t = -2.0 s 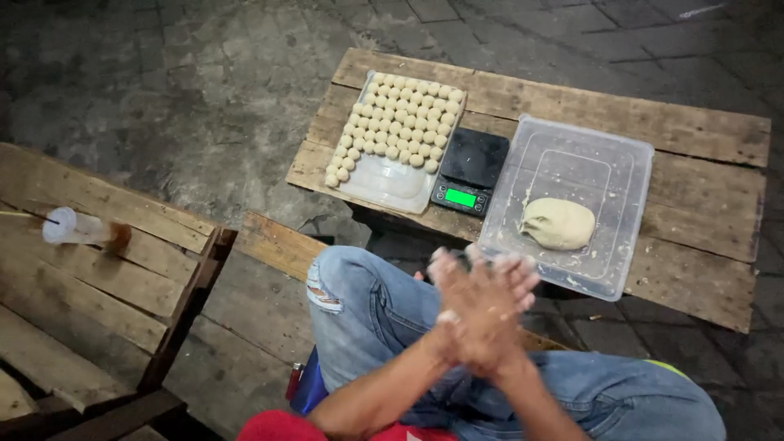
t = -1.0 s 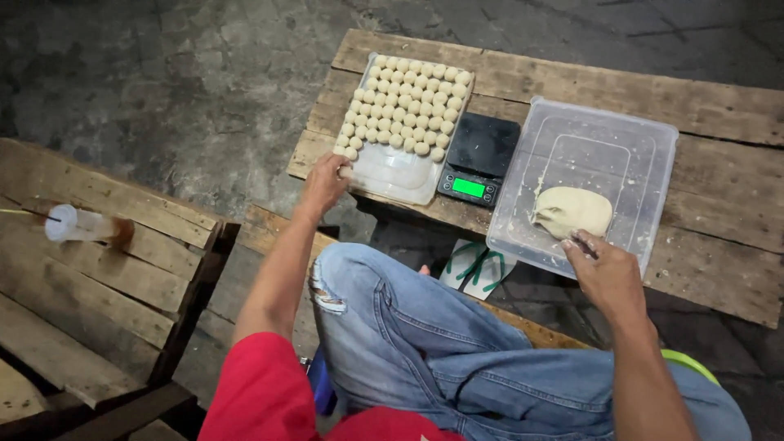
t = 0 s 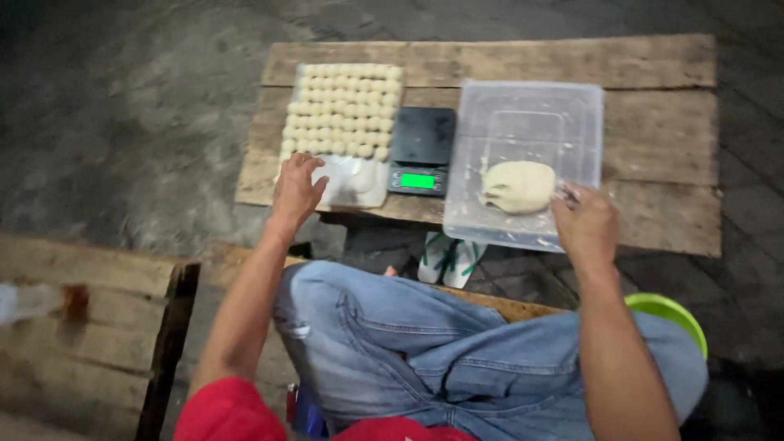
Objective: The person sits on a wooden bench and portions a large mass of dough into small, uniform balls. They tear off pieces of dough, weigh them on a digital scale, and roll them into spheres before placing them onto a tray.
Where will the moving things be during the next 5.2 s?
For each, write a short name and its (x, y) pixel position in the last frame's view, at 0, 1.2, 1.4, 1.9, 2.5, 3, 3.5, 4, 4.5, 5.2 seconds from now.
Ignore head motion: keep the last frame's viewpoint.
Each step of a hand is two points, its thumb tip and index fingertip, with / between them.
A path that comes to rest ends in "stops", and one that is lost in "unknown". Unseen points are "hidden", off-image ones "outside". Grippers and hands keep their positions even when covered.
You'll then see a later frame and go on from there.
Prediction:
small dough ball: hidden hidden hidden (486, 239) (487, 179) (490, 174) (498, 185) (502, 178) (497, 187) (492, 186)
large dough mass: (519, 186) (525, 180) (524, 181) (530, 181) (528, 162) stops
left hand: (324, 180)/(321, 164) (492, 203)/(491, 193) (495, 210)/(490, 205) (487, 237)/(481, 235) (481, 178)/(478, 177) (489, 180)/(481, 166) (488, 189)/(489, 176) (494, 188)/(482, 145) (492, 184)/(489, 174) (485, 176)/(478, 159)
right hand: (555, 197)/(565, 186) (513, 204)/(511, 179) (515, 206)/(511, 180) (519, 202)/(517, 177) (489, 188)/(503, 166) (492, 182)/(500, 172) (503, 185)/(508, 180) (507, 173)/(510, 171) (500, 180)/(501, 181) (503, 178)/(506, 176)

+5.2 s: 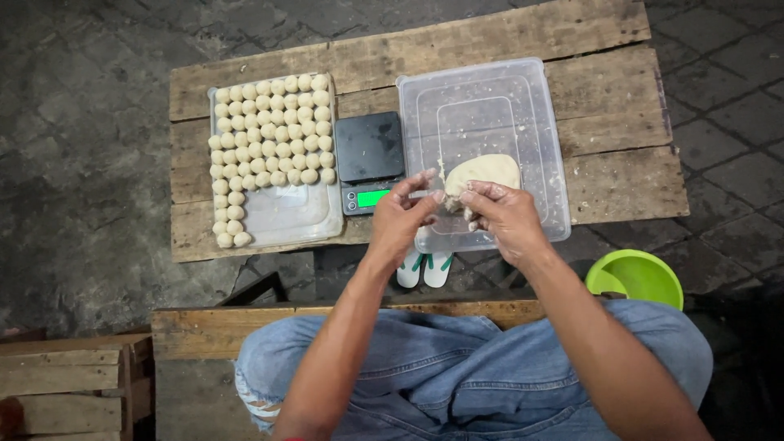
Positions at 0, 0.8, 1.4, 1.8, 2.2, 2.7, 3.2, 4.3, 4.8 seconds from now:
small dough ball: (451, 202) (371, 145) stops
small dough scrap: hidden hidden hidden hidden (453, 203) (434, 199) (367, 141) hidden hidden
left hand: (441, 195)/(429, 175) (368, 151)/(366, 145) (355, 149)/(351, 141) (459, 211)/(449, 194) (458, 210)/(454, 205) (434, 206)/(432, 199) (375, 145)/(368, 138) (361, 148)/(350, 132) (439, 253)/(443, 237)
right hand: (461, 193)/(464, 188) (488, 172)/(492, 166) (496, 175)/(500, 164) (480, 206)/(477, 176) (476, 203)/(471, 188) (485, 197)/(481, 182) (482, 203)/(479, 184) (478, 206)/(475, 185) (488, 192)/(493, 168)

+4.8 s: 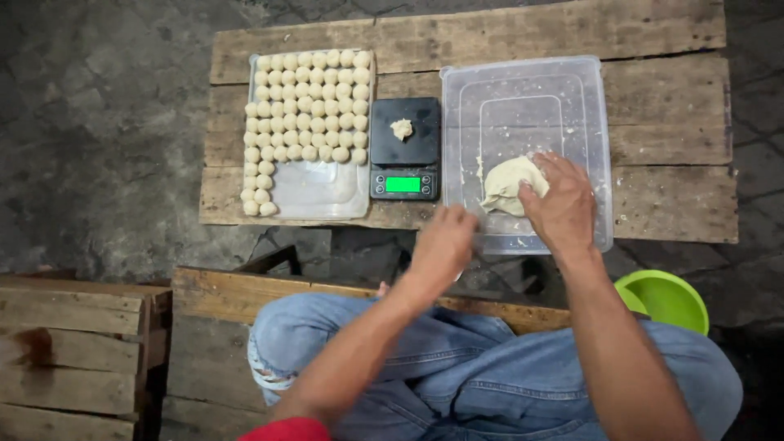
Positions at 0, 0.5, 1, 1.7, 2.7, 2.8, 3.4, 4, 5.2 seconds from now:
small dough ball: (402, 129) (402, 129) (409, 125) (488, 162) hidden hidden hidden hidden hidden
left hand: (464, 243)/(471, 228) (471, 240)/(477, 224) (406, 125)/(397, 107) (498, 165)/(488, 149) (501, 183)/(498, 150) (506, 206)/(499, 175) (437, 148)/(473, 121) (477, 168)/(496, 138) (458, 171)/(518, 165)
right hand: (525, 186)/(534, 163) (523, 186)/(533, 165) (518, 183)/(527, 164) (497, 140)/(487, 124) (439, 198)/(437, 141) (455, 183)/(452, 127) (420, 239)/(420, 179) (452, 204)/(454, 151) (433, 232)/(424, 198)

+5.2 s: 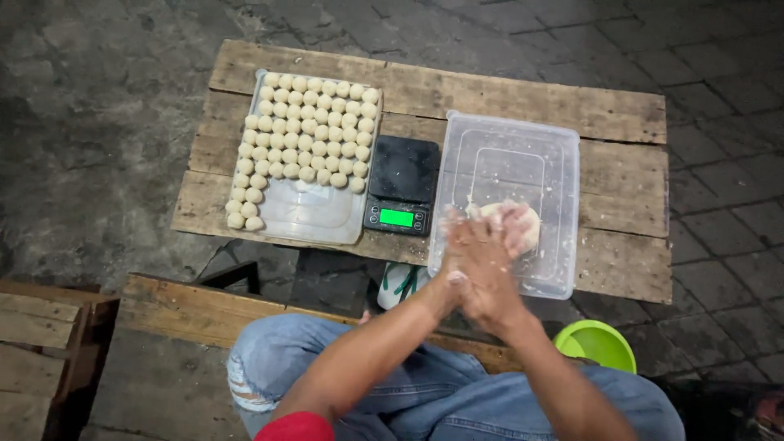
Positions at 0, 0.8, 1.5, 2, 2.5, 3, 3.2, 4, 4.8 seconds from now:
small dough ball: hidden (352, 204) (345, 291) outside outside (265, 368) (291, 345) (329, 262) (285, 187)
left hand: (468, 215)/(519, 217) (371, 202)/(369, 190) (361, 312)/(356, 293) outside outside (277, 391)/(272, 366) (302, 369)/(297, 341) (333, 274)/(331, 259) (293, 191)/(283, 175)
right hand: (456, 271)/(445, 238) (563, 261)/(590, 237) (586, 344)/(612, 320) outside/(698, 439) outside outside/(539, 405) (500, 397)/(502, 363) (411, 374)/(410, 343) (511, 314)/(507, 300)

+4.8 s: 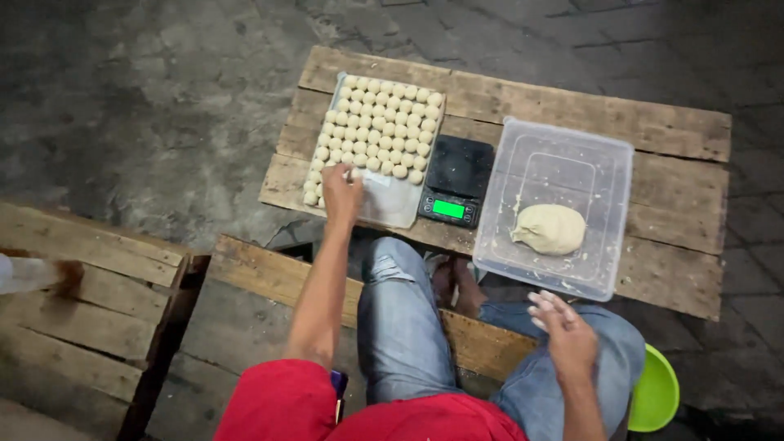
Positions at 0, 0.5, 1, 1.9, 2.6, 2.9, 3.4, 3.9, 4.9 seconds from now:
small dough piece: hidden hidden hidden hidden hidden (517, 244) (514, 259) (496, 250) (474, 263)
left hand: (359, 178)/(352, 164) (347, 174)/(341, 164) (352, 177)/(341, 163) (520, 244)/(530, 210) (524, 240)/(522, 229) (518, 248)/(518, 240) (516, 261)/(514, 254) (473, 249)/(491, 246) (464, 264)/(464, 255)
right hand: (545, 304)/(543, 292) (591, 317)/(587, 304) (577, 310)/(580, 297) (537, 250)/(548, 210) (542, 246)/(555, 211) (544, 244)/(554, 213) (545, 244)/(553, 211) (509, 257)/(535, 235) (478, 272)/(486, 262)

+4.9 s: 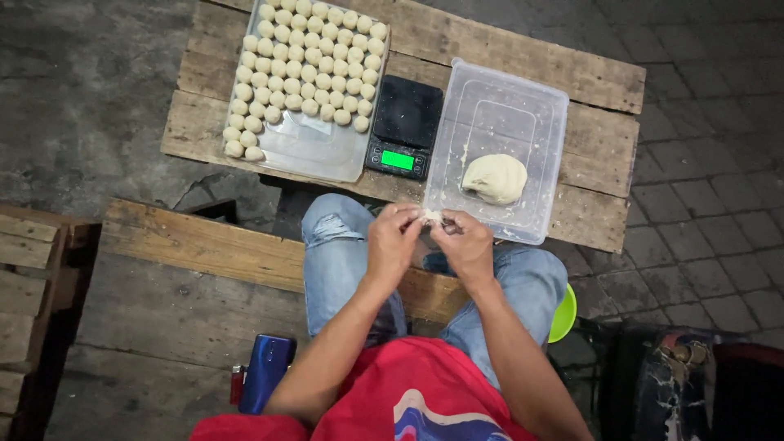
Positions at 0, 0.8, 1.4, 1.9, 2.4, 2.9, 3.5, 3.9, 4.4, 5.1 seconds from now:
small dough piece: (430, 217) (434, 221) (430, 223) (427, 223) (422, 228) (431, 168) (411, 119) stops
left hand: (422, 219)/(421, 209) (424, 227)/(424, 220) (411, 222)/(417, 221) (428, 230)/(420, 213) (423, 234)/(416, 218) (423, 233)/(428, 229) (433, 247)/(436, 246) (436, 265)/(439, 257) stops
right hand: (433, 225)/(441, 214) (437, 224)/(442, 221) (435, 226)/(437, 220) (431, 229)/(428, 229) (428, 237)/(433, 220) (434, 174)/(440, 168) (426, 105)/(423, 90) (505, 177)/(512, 168) (481, 189)/(488, 177) (508, 188)/(512, 191)

